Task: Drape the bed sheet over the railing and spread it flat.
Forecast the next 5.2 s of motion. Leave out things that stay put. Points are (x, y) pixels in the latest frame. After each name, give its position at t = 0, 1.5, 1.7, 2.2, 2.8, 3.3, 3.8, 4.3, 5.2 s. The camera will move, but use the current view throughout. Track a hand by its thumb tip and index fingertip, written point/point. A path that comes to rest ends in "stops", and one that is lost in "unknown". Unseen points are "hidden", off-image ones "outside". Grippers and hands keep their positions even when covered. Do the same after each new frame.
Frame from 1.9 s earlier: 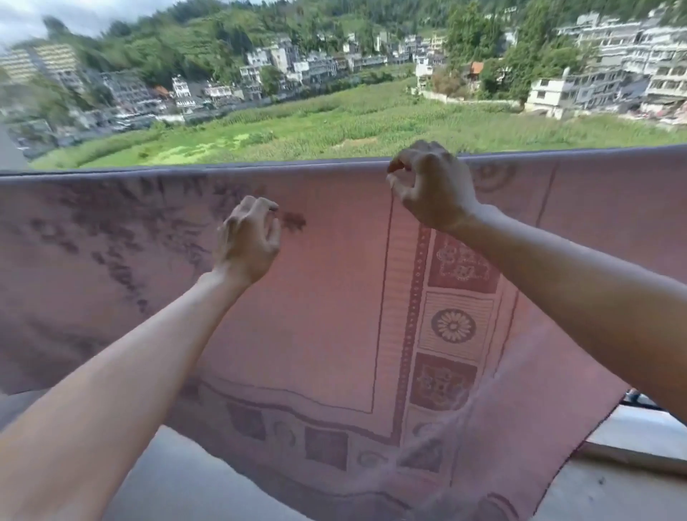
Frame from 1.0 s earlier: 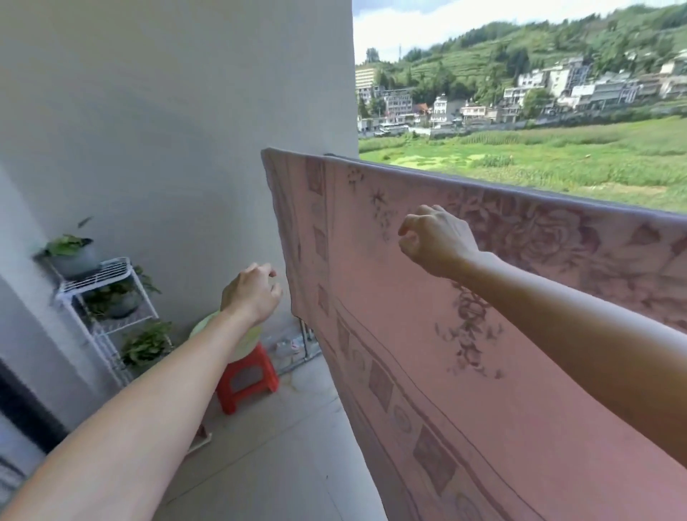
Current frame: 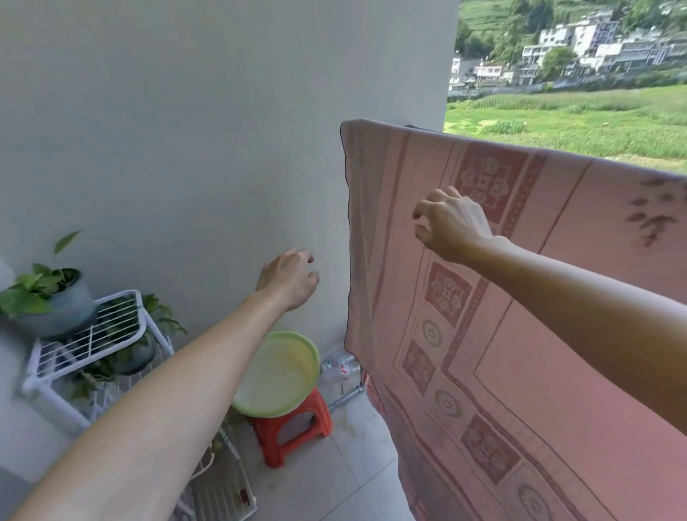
pink patterned bed sheet: (526, 344) (383, 233) (402, 251) (423, 253) (400, 240) (391, 227) (408, 243) (414, 245) outside
left hand: (313, 270)/(309, 257) (315, 176)/(311, 182) (317, 205)/(311, 211) (352, 151)/(353, 156) (335, 185)/(334, 187) (339, 118)/(336, 117) (352, 111)/(349, 115) (356, 112)/(352, 108) outside
right hand: (418, 223)/(416, 213) (366, 131)/(375, 138) (355, 172)/(362, 177) (413, 119)/(437, 107) (392, 122)/(398, 126) (380, 132)/(385, 134) (406, 131)/(429, 145) (409, 125)/(428, 143) outside

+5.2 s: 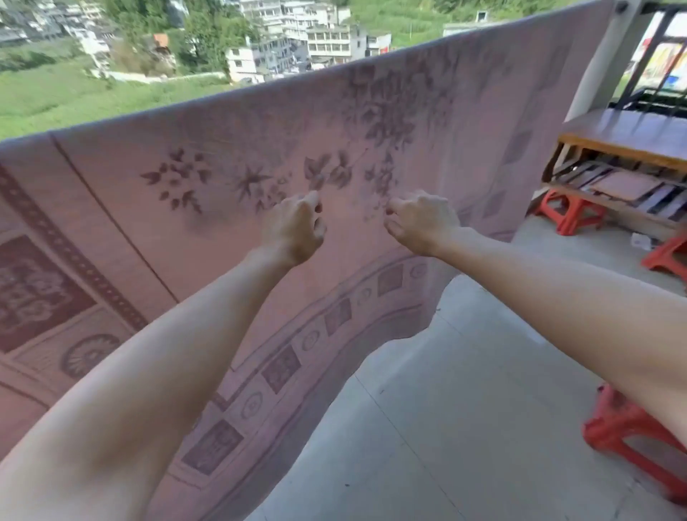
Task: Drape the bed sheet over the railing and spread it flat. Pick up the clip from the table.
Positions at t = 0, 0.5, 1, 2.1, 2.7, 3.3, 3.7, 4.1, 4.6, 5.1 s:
white plastic clip: hidden hidden hidden outside outside outside outside outside outside (615, 114)
left hand: (317, 216)/(315, 210) (454, 228)/(456, 223) (573, 209)/(572, 209) (684, 129)/(683, 131) outside outside outside outside (655, 133)/(655, 133) (596, 104)/(594, 110)
right hand: (387, 214)/(391, 209) (538, 253)/(539, 250) (651, 249)/(654, 249) outside outside outside outside outside outside (615, 111)/(609, 116)

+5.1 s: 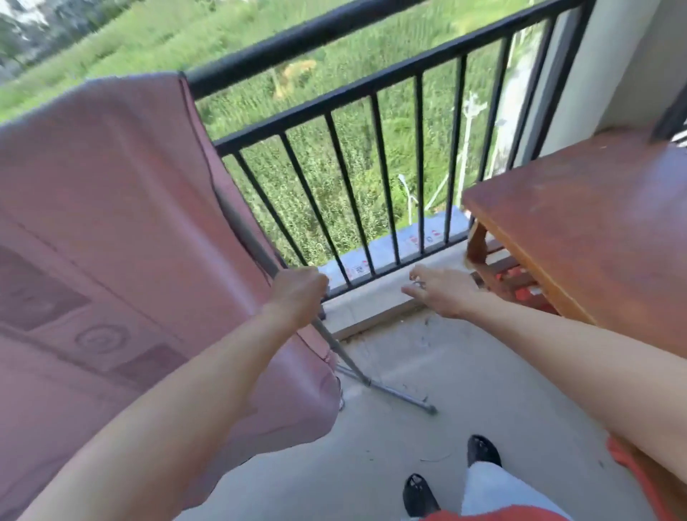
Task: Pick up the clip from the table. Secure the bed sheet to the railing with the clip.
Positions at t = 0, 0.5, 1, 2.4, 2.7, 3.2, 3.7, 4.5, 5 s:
pink patterned bed sheet: (140, 279) (120, 309) (119, 311) (125, 305) (129, 302) (129, 297) (124, 296) (116, 256) (116, 256)
white plastic clip: (418, 284) (297, 249) (276, 237) (274, 215) (276, 198) (280, 167) (235, 176) stops
white plastic clip: hidden hidden hidden hidden hidden (218, 129) (221, 123) (263, 262) (305, 287)
left hand: (310, 288)/(319, 293) (228, 198)/(221, 211) (237, 158)/(231, 169) (207, 147)/(211, 152) (192, 140)/(192, 143) (205, 135)/(199, 131) (215, 127)/(201, 127) (287, 263)/(273, 271) (292, 285)/(297, 284)
right hand: (402, 285)/(413, 278) (278, 259)/(283, 255) (250, 240)/(267, 244) (246, 215)/(261, 215) (284, 217)/(291, 211) (289, 165)/(288, 157) (248, 172)/(249, 162) (327, 290)/(329, 284) (315, 303)/(318, 293)

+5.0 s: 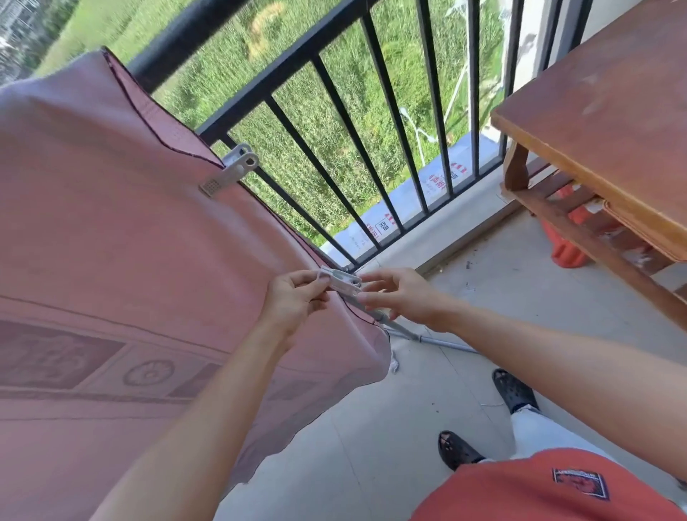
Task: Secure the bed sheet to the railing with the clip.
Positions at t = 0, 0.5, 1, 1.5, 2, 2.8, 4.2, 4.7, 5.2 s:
pink patterned bed sheet: (140, 290) (140, 290) (159, 297) (168, 319) (152, 340) (133, 338) (105, 379) stops
white plastic clip: (341, 281) (392, 263) (405, 270) (397, 262) (374, 265) (364, 259) hidden hidden hidden
left hand: (327, 282)/(333, 281) (316, 264)/(318, 240) (316, 261)/(318, 250) (330, 264)/(332, 262) (332, 266)/(337, 264) (325, 257)/(329, 264) (470, 242)/(471, 241) outside outside
right hand: (358, 298)/(357, 282) (397, 275)/(402, 285) (406, 292)/(411, 290) (399, 283)/(397, 272) (374, 281)/(377, 276) (364, 276)/(368, 272) (538, 285)/(540, 278) outside outside

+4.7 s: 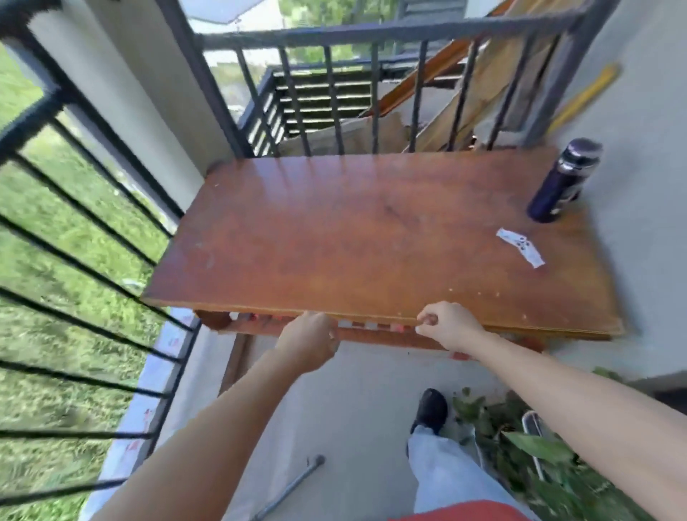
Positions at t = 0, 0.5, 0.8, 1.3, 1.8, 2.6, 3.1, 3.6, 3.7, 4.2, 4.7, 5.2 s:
white plastic clip: (532, 255) (544, 226) (545, 230) (570, 236) (454, 207) hidden hidden hidden hidden hidden hidden hidden
white plastic clip: (511, 237) (511, 237) (511, 237) (512, 245) (382, 252) hidden hidden hidden hidden hidden hidden hidden
left hand: (333, 335)/(335, 337) (440, 260)/(441, 265) (482, 236)/(482, 234) (499, 242)/(503, 243) (382, 255)/(375, 246) outside unknown
right hand: (415, 326)/(418, 321) (533, 248)/(534, 251) (530, 256)/(533, 258) (552, 271)/(564, 270) (442, 239)/(439, 231) outside outside unknown

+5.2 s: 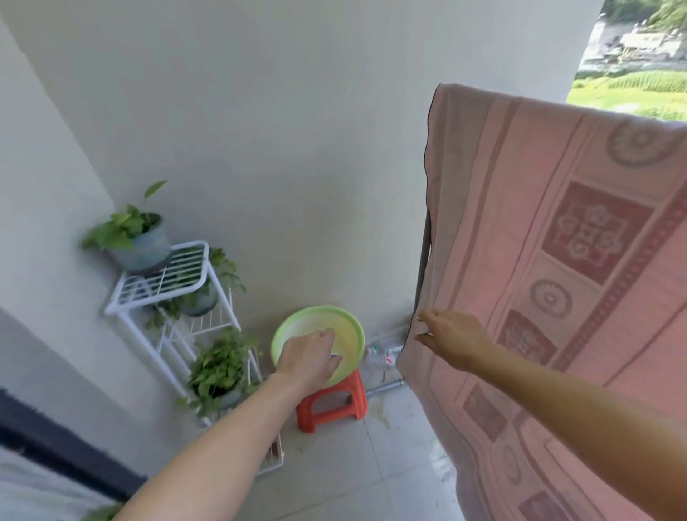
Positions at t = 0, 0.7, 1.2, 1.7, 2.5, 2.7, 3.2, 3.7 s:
pink patterned bed sheet: (558, 301) (558, 301) (469, 183) (469, 174) (458, 178) (458, 180) (452, 178) (450, 177)
white plastic clip: hidden (421, 165) (457, 72) (460, 75) (432, 62) (422, 67) (422, 105) (425, 114)
white plastic clip: (338, 358) (354, 202) (419, 126) (422, 131) (423, 137) (428, 136) (423, 137) (420, 135)
left hand: (342, 353)/(330, 338) (354, 201)/(355, 201) (432, 130)/(433, 123) (440, 124)/(436, 127) (438, 136)/(430, 140) (440, 133)/(437, 139) (437, 134)/(434, 137) (434, 131)/(432, 134)
right hand: (414, 332)/(419, 316) (418, 166)/(420, 153) (446, 81)/(461, 78) (448, 91)/(460, 91) (425, 71)/(431, 73) (418, 76)/(428, 77) (417, 104)/(420, 100) (420, 111)/(421, 109)

